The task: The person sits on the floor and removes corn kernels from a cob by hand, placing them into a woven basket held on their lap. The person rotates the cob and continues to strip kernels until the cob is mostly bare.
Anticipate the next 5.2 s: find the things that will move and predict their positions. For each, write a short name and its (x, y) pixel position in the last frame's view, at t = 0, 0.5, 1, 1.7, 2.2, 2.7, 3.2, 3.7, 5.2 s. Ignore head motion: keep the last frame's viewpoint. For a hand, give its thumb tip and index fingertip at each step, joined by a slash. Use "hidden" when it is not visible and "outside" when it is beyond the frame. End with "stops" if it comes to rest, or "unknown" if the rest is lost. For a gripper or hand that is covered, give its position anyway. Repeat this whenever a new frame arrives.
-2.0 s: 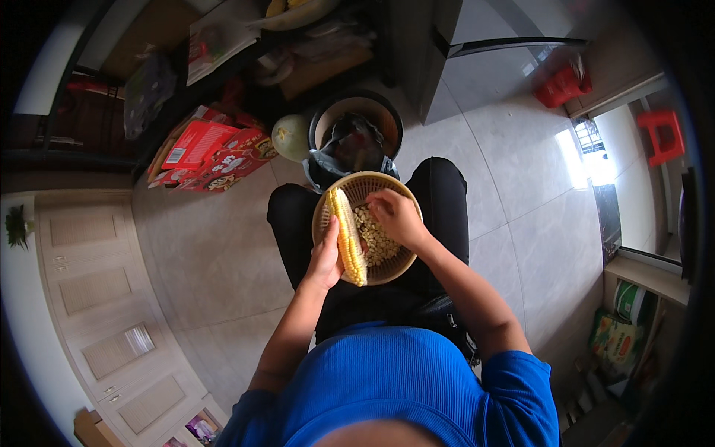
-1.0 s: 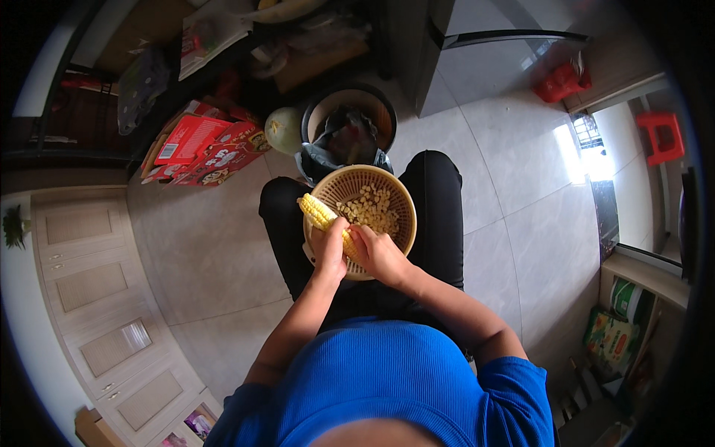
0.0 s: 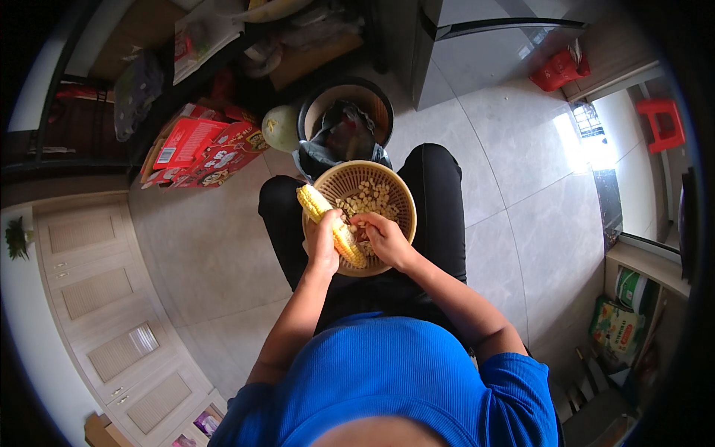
partly shelled yellow corn cob: (333, 227) (326, 218) (331, 216) (324, 214) (318, 208) (320, 209) (319, 212) stops
left hand: (336, 210)/(335, 204) (326, 197)/(325, 193) (333, 199)/(333, 198) (327, 195)/(327, 195) (317, 184)/(321, 188) (315, 187)/(320, 190) (310, 189)/(317, 192) stops
right hand: (363, 226)/(354, 219) (355, 233)/(355, 227) (357, 230)/(355, 225) (356, 223)/(349, 219) (351, 235)/(348, 226) (361, 224)/(353, 221) (358, 226)/(354, 224) (356, 229)/(348, 224) (347, 231)/(352, 229)

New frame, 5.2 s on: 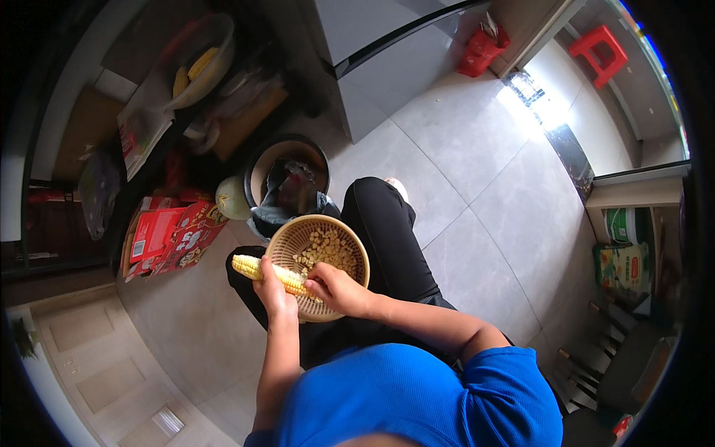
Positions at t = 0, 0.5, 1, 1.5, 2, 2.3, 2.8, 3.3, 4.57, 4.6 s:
partly shelled yellow corn cob: (275, 275) (273, 274) (274, 276) (274, 273) (278, 275) (273, 276) (276, 274) (279, 274) (334, 270) (333, 274)
left hand: (262, 255)/(270, 256) (266, 256)/(271, 255) (259, 257)/(265, 259) (272, 253)/(266, 251) (271, 253)/(278, 254) (265, 252)/(271, 253) (272, 249)/(278, 250) (278, 250)/(282, 250) (295, 266)/(301, 254) (303, 260)/(307, 246)
right hand: (307, 284)/(311, 280) (306, 287)/(315, 280) (322, 279)/(317, 276) (314, 293)/(311, 286) (318, 288)/(315, 282) (315, 289)/(314, 278) (315, 297)/(313, 290) (319, 298)/(316, 291) (324, 248)/(321, 245) (324, 251)/(322, 247)

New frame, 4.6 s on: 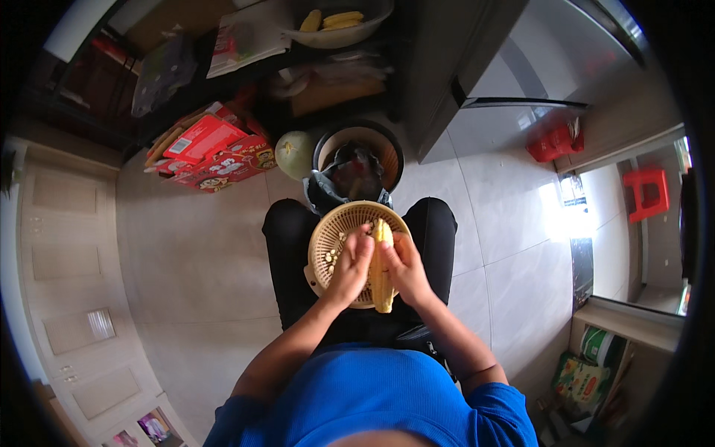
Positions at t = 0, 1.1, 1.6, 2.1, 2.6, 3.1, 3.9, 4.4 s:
left hand: (365, 240)/(369, 231) (363, 243)/(372, 247) (360, 242)/(370, 243) (356, 240)/(363, 242) (363, 240)/(376, 237) (361, 243)/(371, 244) stops
right hand: (384, 242)/(380, 238) (374, 261)/(381, 242) (373, 257)/(372, 239) (375, 275)/(378, 254) (380, 268)/(381, 250) stops

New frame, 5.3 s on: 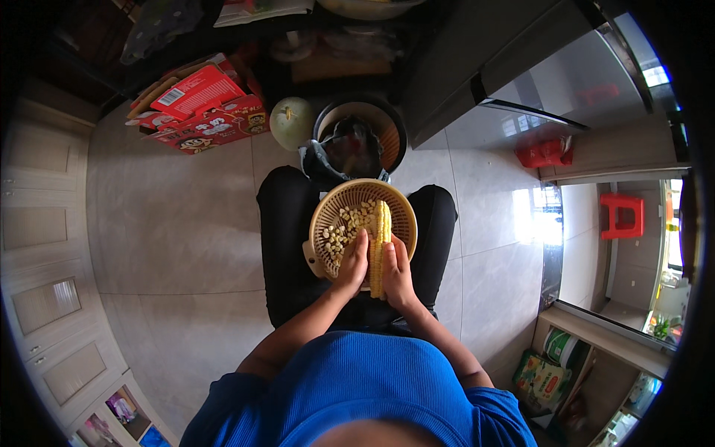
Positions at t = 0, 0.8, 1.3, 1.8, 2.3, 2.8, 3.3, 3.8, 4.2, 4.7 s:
partly shelled yellow corn cob: (380, 249) (376, 243) (373, 235) (346, 234) (353, 227) (354, 222) (353, 226) (353, 223) (351, 225) (346, 230)
left hand: (365, 231)/(377, 235) (370, 238)/(372, 237) (371, 248)/(366, 217) (338, 216)/(338, 208) (350, 199)/(351, 198) (353, 190)/(352, 192) (353, 193)/(351, 194) (349, 189)/(355, 195) (349, 198)/(350, 199) (346, 202)/(335, 202)
right hand: (388, 244)/(383, 233) (399, 226)/(405, 205) (398, 225)/(395, 222) (382, 248)/(377, 245) (361, 237)/(368, 227) (364, 235)/(367, 232) (358, 235)/(363, 230) (365, 237)/(372, 230) (363, 235)/(365, 233) (354, 235)/(358, 233)

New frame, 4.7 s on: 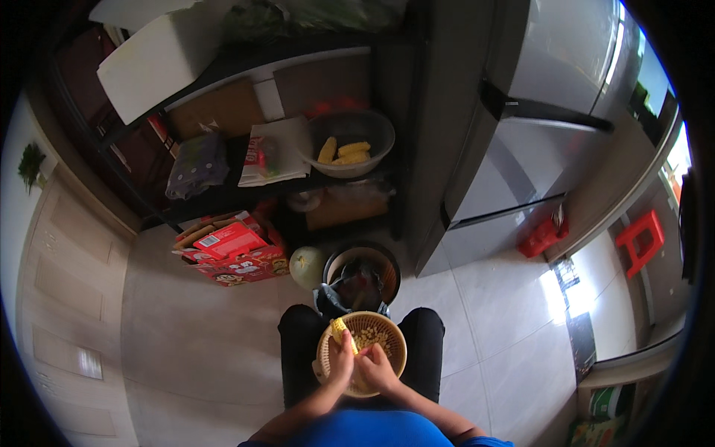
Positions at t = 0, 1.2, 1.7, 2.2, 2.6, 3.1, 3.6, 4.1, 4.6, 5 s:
partly shelled yellow corn cob: (350, 352) (356, 343) (356, 347) (355, 350) (356, 348) (355, 351) (360, 357) (342, 356) (327, 357) (335, 345)
left hand: (345, 330)/(341, 330) (361, 321)/(353, 320) (369, 308)/(355, 307) (357, 331)/(344, 333) (351, 317)/(361, 329) (350, 328)/(353, 326) (360, 330)/(363, 330) (342, 327)/(349, 335) (324, 329)/(335, 336) (331, 316)/(342, 323)
right hand: (357, 355)/(361, 354) (364, 352)/(362, 351) (366, 313)/(365, 310) (362, 357)/(364, 353) (375, 357)/(373, 349) (362, 353)/(366, 351) (366, 360)/(370, 353) (373, 374)/(369, 367) outside/(324, 445) outside

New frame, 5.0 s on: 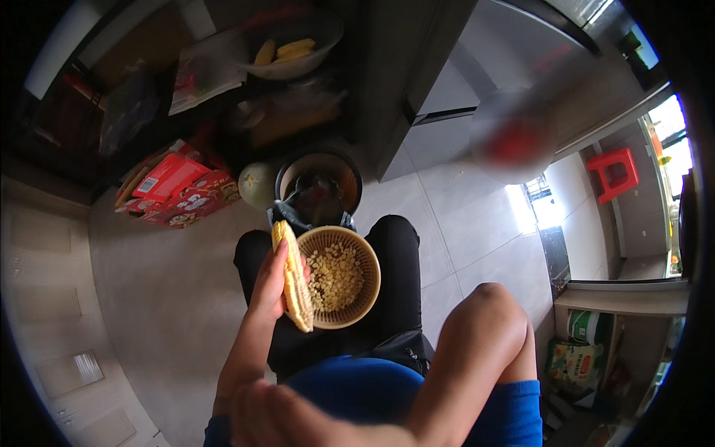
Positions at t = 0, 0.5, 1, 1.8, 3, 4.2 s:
partly shelled yellow corn cob: (294, 276) (310, 269) (314, 274) (323, 283) (316, 271) (320, 270)
left hand: (283, 241)/(297, 247) (292, 244)/(299, 236) (296, 246)/(307, 241) (310, 245)/(327, 247) (298, 245)/(311, 241) (304, 249)/(319, 245)
right hand: outside/(310, 437) (316, 267)/(320, 265) (322, 273)/(325, 270) (330, 282)/(328, 271) (318, 270)/(324, 261) (338, 277)/(337, 268)

